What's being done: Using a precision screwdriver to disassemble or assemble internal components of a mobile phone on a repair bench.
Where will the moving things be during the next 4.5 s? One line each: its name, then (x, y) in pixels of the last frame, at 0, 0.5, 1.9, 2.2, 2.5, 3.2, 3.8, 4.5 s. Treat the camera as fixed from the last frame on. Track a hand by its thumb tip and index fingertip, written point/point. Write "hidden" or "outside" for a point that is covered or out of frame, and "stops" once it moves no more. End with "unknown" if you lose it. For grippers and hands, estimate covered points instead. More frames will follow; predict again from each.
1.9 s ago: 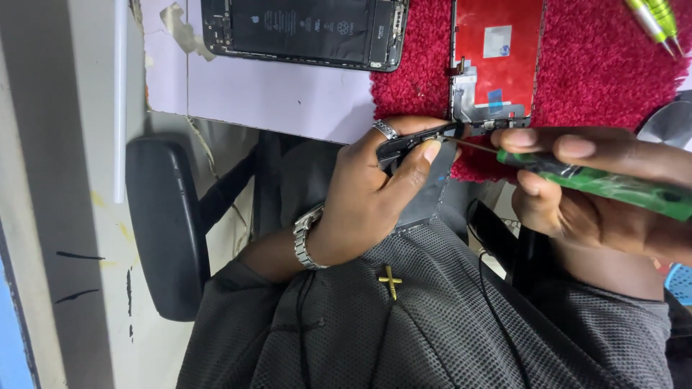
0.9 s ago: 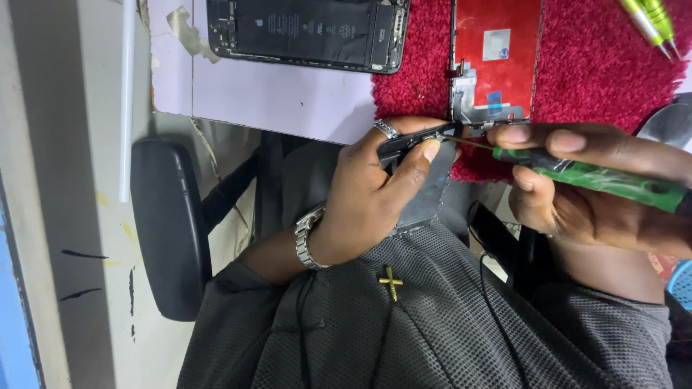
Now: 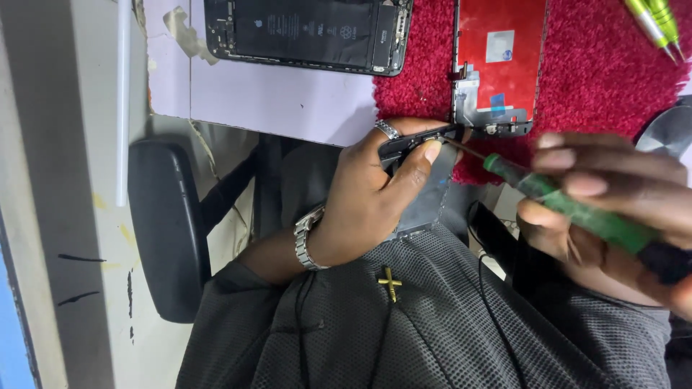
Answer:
green and black precision screwdriver: (562, 206) (554, 210) (550, 210) (540, 209) (529, 199) (564, 248) (618, 305) (610, 286)
black phone screen assembly with grey backplate: (424, 182) (422, 181) (426, 179) (425, 182) (422, 179) (423, 194) (449, 219) (451, 205)
left hand: (432, 150)/(436, 126) (429, 151)/(435, 126) (435, 152)/(437, 125) (436, 153)/(437, 125) (432, 154)/(430, 124) (427, 138)/(429, 116) (469, 163)/(478, 140) (468, 152)/(476, 131)
right hand: (527, 206)/(580, 182) (532, 219)/(573, 206) (549, 258)/(562, 223) (522, 245)/(570, 231) (510, 230)/(534, 180) (533, 298)/(552, 246) (563, 324)/(624, 329) (588, 312)/(619, 313)

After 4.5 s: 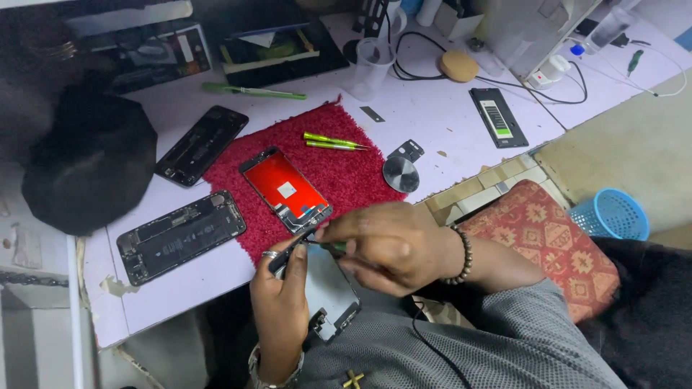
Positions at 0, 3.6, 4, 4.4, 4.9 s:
green and black precision screwdriver: (336, 249) hidden hidden (449, 172) (419, 176)
black phone screen assembly with grey backplate: (321, 283) (350, 308) (352, 311) (359, 312) (358, 306)
small silver metal piece: hidden hidden hidden (415, 165) (386, 172)
left hand: (301, 250)/(302, 239) (347, 275)/(355, 269) (349, 280)/(362, 270) (359, 288)/(369, 280) (361, 283)/(369, 275)

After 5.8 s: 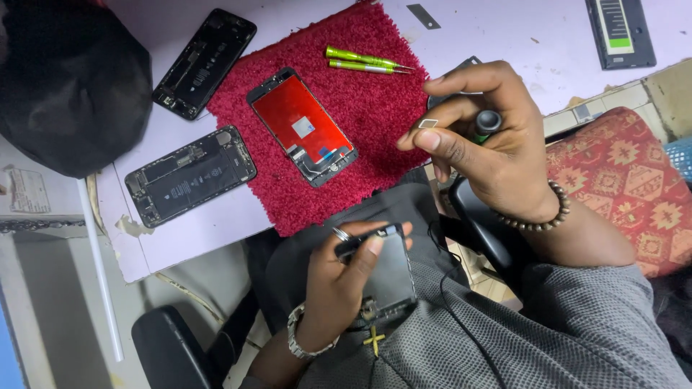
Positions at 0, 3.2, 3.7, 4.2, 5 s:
green and black precision screwdriver: (481, 132) hidden hidden hidden (413, 175)
black phone screen assembly with grey backplate: (382, 273) (401, 279) (404, 282) (346, 226) (338, 233)
left hand: (381, 241)/(390, 232) (402, 254)/(413, 242) (407, 259)/(420, 244) (336, 208)/(343, 188) (330, 213)/(334, 179)

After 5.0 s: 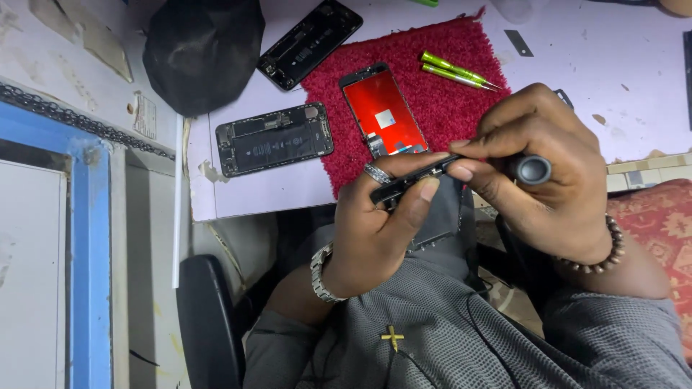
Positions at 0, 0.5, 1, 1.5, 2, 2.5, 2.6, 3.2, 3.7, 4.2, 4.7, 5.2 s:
green and black precision screwdriver: (517, 170) (545, 199) (529, 190) (475, 180) (430, 172) (418, 170) (420, 170) (491, 186) (488, 195) (497, 193) (492, 191) (481, 199)
black phone screen assembly with grey backplate: (430, 207) (442, 215) (426, 197) (320, 179) (315, 171) (316, 170) (315, 171) (354, 198) (356, 206) stops
left hand: (430, 187)/(437, 158) (458, 209)/(455, 178) (432, 200)/(427, 170) (336, 168)/(311, 150) (328, 163)/(312, 144) (331, 164)/(312, 142) (331, 163)/(311, 143) (365, 192)/(335, 176) (368, 200)/(338, 185) (370, 195)/(343, 187) (370, 199)/(345, 183) (368, 200)/(344, 179)
right hand: (456, 162)/(465, 149) (483, 171)/(478, 161) (487, 184)/(474, 165) unknown

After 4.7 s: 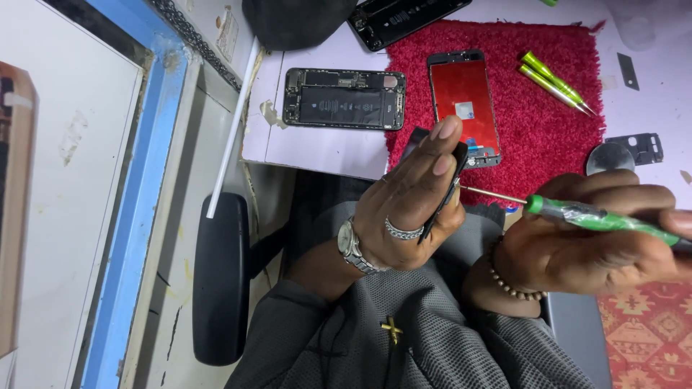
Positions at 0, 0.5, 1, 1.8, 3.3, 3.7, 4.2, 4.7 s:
green and black precision screwdriver: (578, 215) (576, 219) (571, 218) (567, 214) (578, 206) (569, 209) (569, 208) (562, 208)
black phone screen assembly with grey backplate: (446, 188) (444, 188) (441, 186) (436, 183) (433, 181) (429, 177) (429, 176) (424, 171)
left hand: (451, 185)/(444, 160) (450, 186)/(445, 155) (454, 180)/(447, 151) (453, 180)/(443, 144) (453, 174)/(444, 146) (449, 168)/(442, 141) (448, 167)/(443, 140) (444, 168)/(437, 137)
right hand: (655, 262)/(651, 228) (627, 250)/(665, 234) (631, 244)/(666, 233) (624, 227)/(687, 227) (643, 241)/(666, 218) (624, 232)/(663, 230) (620, 230)/(662, 228) (622, 265)/(647, 226)

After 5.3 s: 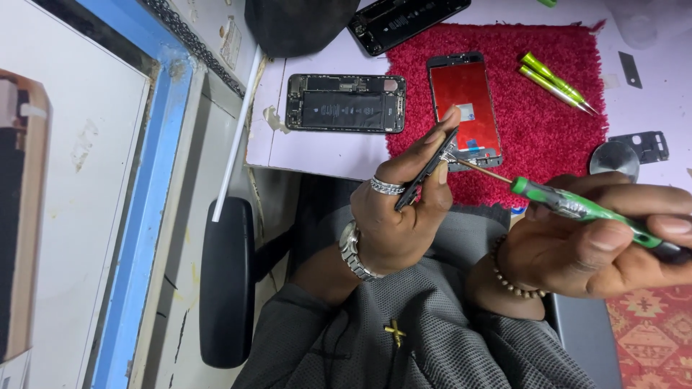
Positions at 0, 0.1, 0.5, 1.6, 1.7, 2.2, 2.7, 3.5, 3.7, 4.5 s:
green and black precision screwdriver: (564, 203) (564, 204) outside (506, 172) (507, 173) (498, 174) (499, 172) (495, 177) (496, 176) (600, 225)
black phone screen assembly with grey backplate: (427, 169) (426, 169) (429, 203) (447, 211) (446, 211) (442, 217) (441, 219) (444, 219) (443, 219) (459, 198)
left hand: (447, 166)/(440, 137) (445, 165)/(439, 138) (426, 171)/(419, 160) (460, 178)/(456, 168) (460, 178)/(454, 169) (457, 180)/(453, 171) (460, 185)/(455, 174) (461, 184)/(457, 176) (462, 187)/(458, 181) (463, 185)/(464, 165)
right hand: (621, 228)/(673, 215) (619, 227)/(665, 227) (666, 219)/(659, 273) (493, 176)/(495, 167) (492, 178)/(493, 168) (488, 179)/(492, 173) (491, 181)/(489, 180) (488, 185)/(491, 182) (488, 185)/(491, 185) (612, 221)/(614, 219)

